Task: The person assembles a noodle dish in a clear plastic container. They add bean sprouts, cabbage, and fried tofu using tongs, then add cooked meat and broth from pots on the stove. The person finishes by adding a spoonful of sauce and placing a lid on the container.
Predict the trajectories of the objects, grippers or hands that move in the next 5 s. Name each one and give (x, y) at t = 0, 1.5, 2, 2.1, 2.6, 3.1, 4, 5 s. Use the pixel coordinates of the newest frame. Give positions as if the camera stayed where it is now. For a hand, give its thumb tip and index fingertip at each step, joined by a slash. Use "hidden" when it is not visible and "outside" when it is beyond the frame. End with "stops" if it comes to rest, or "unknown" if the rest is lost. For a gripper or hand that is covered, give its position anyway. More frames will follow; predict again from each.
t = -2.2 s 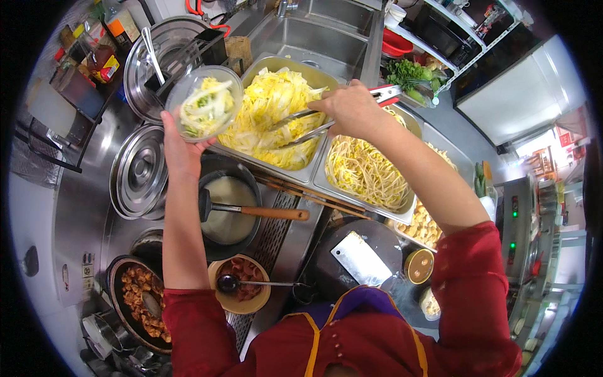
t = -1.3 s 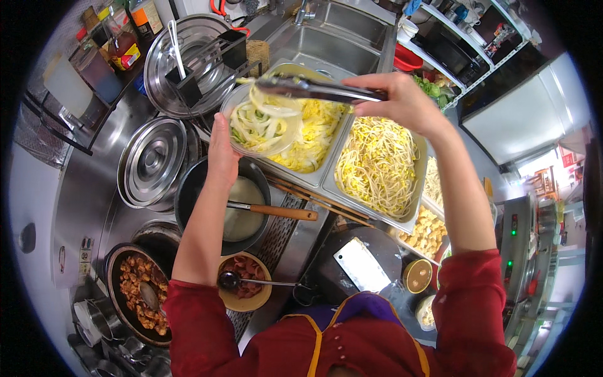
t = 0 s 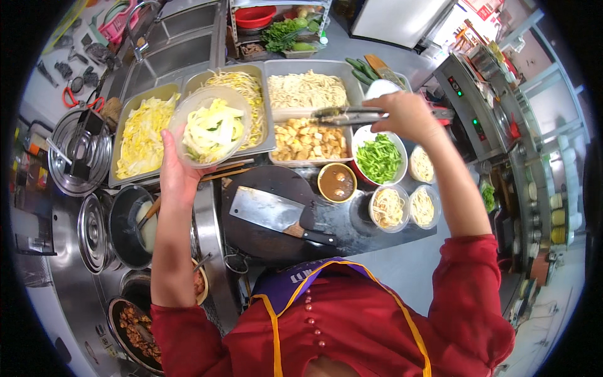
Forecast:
clear plastic container of cabbage, tofu and noodles: (211, 127) (289, 181) (265, 189) (275, 190) (277, 184) (279, 185) (300, 181) (277, 159)
metal tongs with red grips: (372, 115) (370, 132) (347, 122) (352, 126) (371, 122) (371, 132) (369, 143) (349, 151)
left hand: (162, 130)/(192, 119) (251, 187)/(263, 173) (229, 206)/(245, 186) (235, 202)/(249, 183) (239, 195)/(251, 177) (243, 194)/(254, 177) (262, 187)/(276, 171) (235, 159)/(252, 148)
right hand: (378, 132)/(370, 105) (386, 150)/(373, 123) (352, 135)/(342, 114) (356, 136)/(344, 118) (373, 133)/(367, 117) (371, 144)/(362, 124) (379, 156)/(367, 132) (360, 163)/(338, 138)

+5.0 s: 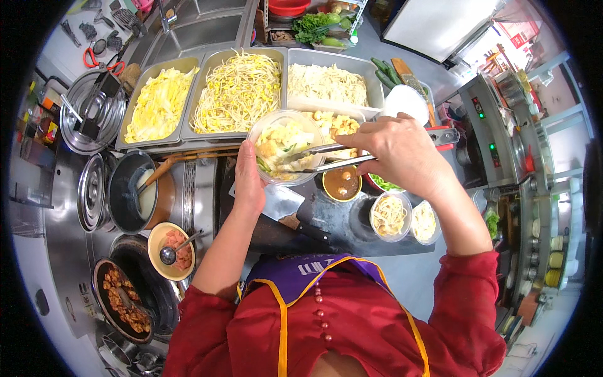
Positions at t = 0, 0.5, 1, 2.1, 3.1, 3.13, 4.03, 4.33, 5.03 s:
clear plastic container of cabbage, tofu and noodles: (285, 148) (268, 135) (274, 122) (234, 114) (233, 121) (233, 121) (269, 126) (266, 126) (281, 129)
metal tongs with red grips: (358, 151) (359, 102) (377, 74) (354, 113) (363, 121) (365, 120) (383, 104) (389, 128) (363, 108)
left hand: (242, 141)/(262, 133) (228, 129)/(242, 122) (230, 115)/(252, 111) (191, 115)/(212, 106) (190, 121)/(211, 112) (190, 121)/(211, 112) (226, 119)/(243, 115) (223, 120)/(240, 115) (238, 120)/(254, 115)
right hand: (368, 165)/(349, 135) (376, 119)/(361, 85) (393, 93)/(387, 61) (350, 127)/(340, 107) (362, 134)/(355, 115) (363, 132)/(356, 113) (391, 122)/(383, 94) (389, 139)/(382, 120) (381, 121)/(371, 90)

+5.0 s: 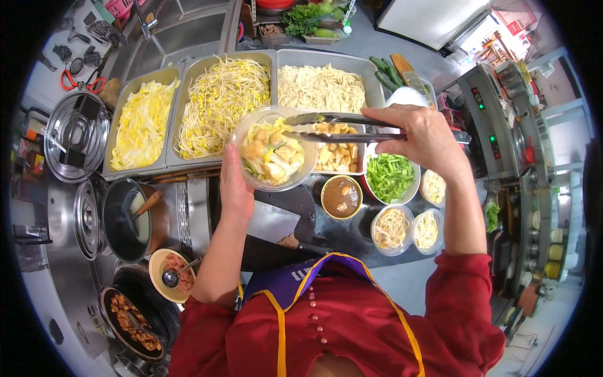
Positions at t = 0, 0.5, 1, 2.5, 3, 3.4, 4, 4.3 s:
clear plastic container of cabbage, tofu and noodles: (273, 149) (245, 135) hidden (295, 90) (287, 86) (297, 90) (285, 89) (285, 87)
metal tongs with red grips: (366, 128) (377, 91) (390, 79) (369, 72) (383, 77) (354, 87) (381, 68) (404, 39)
left hand: (225, 145)/(243, 134) (197, 137)/(219, 124) unknown
right hand: (386, 144)/(374, 108) (375, 110)/(378, 82) (389, 95)/(388, 74) (374, 86)/(366, 60) (380, 99)/(374, 68) (358, 103)/(350, 69) (404, 80)/(383, 52) (432, 70)/(424, 29)

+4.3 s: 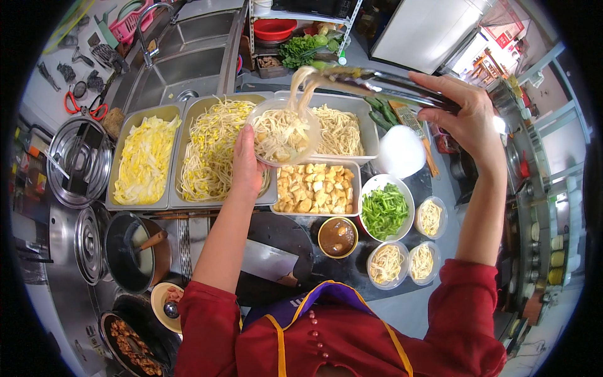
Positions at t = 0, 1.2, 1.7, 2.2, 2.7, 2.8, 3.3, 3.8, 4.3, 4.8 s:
clear plastic container of cabbage, tofu and noodles: (283, 133) (249, 132) (253, 136) (255, 137) (260, 138) (264, 140) (136, 190) (109, 225) (132, 219) (193, 268)
metal tongs with red grips: (396, 89) (366, 134) (393, 123) (386, 103) (362, 125) (365, 132) (276, 151) (244, 153) (249, 151) (273, 149)
left hand: (247, 125)/(260, 121) (211, 134)/(226, 127) (216, 136)/(227, 130) (219, 138)/(228, 130) (221, 139)/(236, 131) (223, 140)/(241, 133) (105, 218)/(119, 194) (84, 249)/(94, 230) (97, 242)/(114, 218) (162, 286)/(178, 266)
right hand: (422, 118)/(415, 77) (367, 146)/(364, 130) (389, 135)/(390, 116) (402, 125)/(402, 101) (374, 147)/(369, 113) (376, 150)/(369, 115) (278, 178)/(286, 119) (244, 172)/(264, 131) (250, 183)/(271, 143) (286, 177)/(301, 157)

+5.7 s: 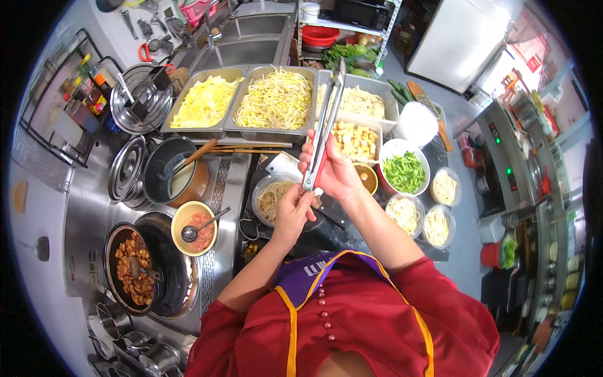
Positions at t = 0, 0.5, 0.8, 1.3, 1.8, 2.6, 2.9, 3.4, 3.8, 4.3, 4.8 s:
clear plastic container of cabbage, tofu and noodles: (278, 201) (278, 201) (278, 201) (280, 203) (398, 211) (416, 216) (470, 269) (502, 319) (506, 353) (503, 371) outside
metal tongs with red grips: (323, 127) (291, 96) (288, 110) (298, 116) (298, 116) hidden hidden hidden hidden hidden hidden
clear plastic container of noodles: (403, 216) (403, 216) (403, 216) (403, 216) (403, 216) hidden hidden (496, 327) (501, 361) outside outside
clear plastic container of noodles: (437, 226) (437, 226) (437, 226) (437, 226) (424, 226) (445, 305) (452, 357) outside outside outside outside
clear plastic container of noodles: (446, 187) (446, 187) (446, 187) (446, 187) (439, 185) (469, 280) (476, 341) outside outside stops
left hand: (313, 193)/(314, 189) (290, 200)/(289, 190) (254, 215)/(247, 207) (248, 203)/(256, 205) (364, 198)/(367, 201) (389, 196)/(378, 191) (455, 266)/(447, 258) (504, 312)/(499, 309) (512, 346)/(508, 346) (509, 365)/(505, 364) (505, 373)/(500, 373)
right hand: (336, 135)/(309, 131) (295, 119)/(307, 118) (299, 122)/(312, 110) (463, 210)/(461, 210) (434, 213)/(433, 201) (457, 294)/(459, 292) (463, 348)/(465, 347) outside outside outside outside

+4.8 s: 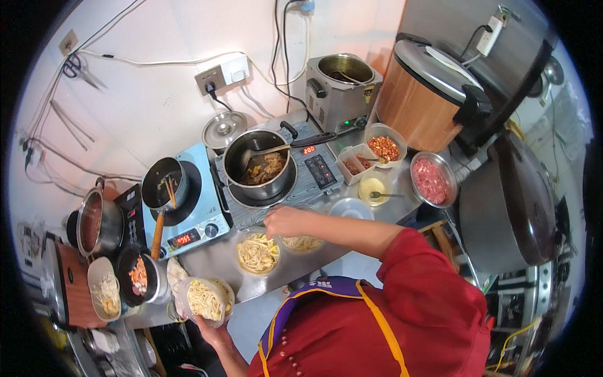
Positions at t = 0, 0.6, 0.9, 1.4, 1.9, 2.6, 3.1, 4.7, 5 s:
clear plastic container of cabbage, tofu and noodles: (204, 301) (197, 275) (176, 285) (175, 298) (183, 298) (211, 269) (213, 253) (221, 233) (225, 228)
clear plastic container of noodles: (220, 296) (214, 275) (206, 272) stops
metal ladle with black handle: (285, 147) (285, 147) (285, 147) (285, 147) (285, 147) (283, 148) (286, 154) (251, 223) (270, 160)
left hand: (194, 315)/(199, 304) (183, 285)/(188, 279) (176, 296)/(172, 287) (173, 312)/(174, 302) (181, 314)/(181, 302) (196, 285)/(201, 273) (192, 265)/(200, 254) (197, 251)/(207, 241) (199, 245)/(211, 232)
right hand: (277, 233)/(271, 237) (353, 159)/(357, 157) (356, 135)/(369, 127) (355, 131)/(367, 124) (354, 132)/(368, 124) (320, 143)/(305, 131) (306, 149)/(319, 153) (315, 229)/(291, 210) (306, 176)/(302, 162)

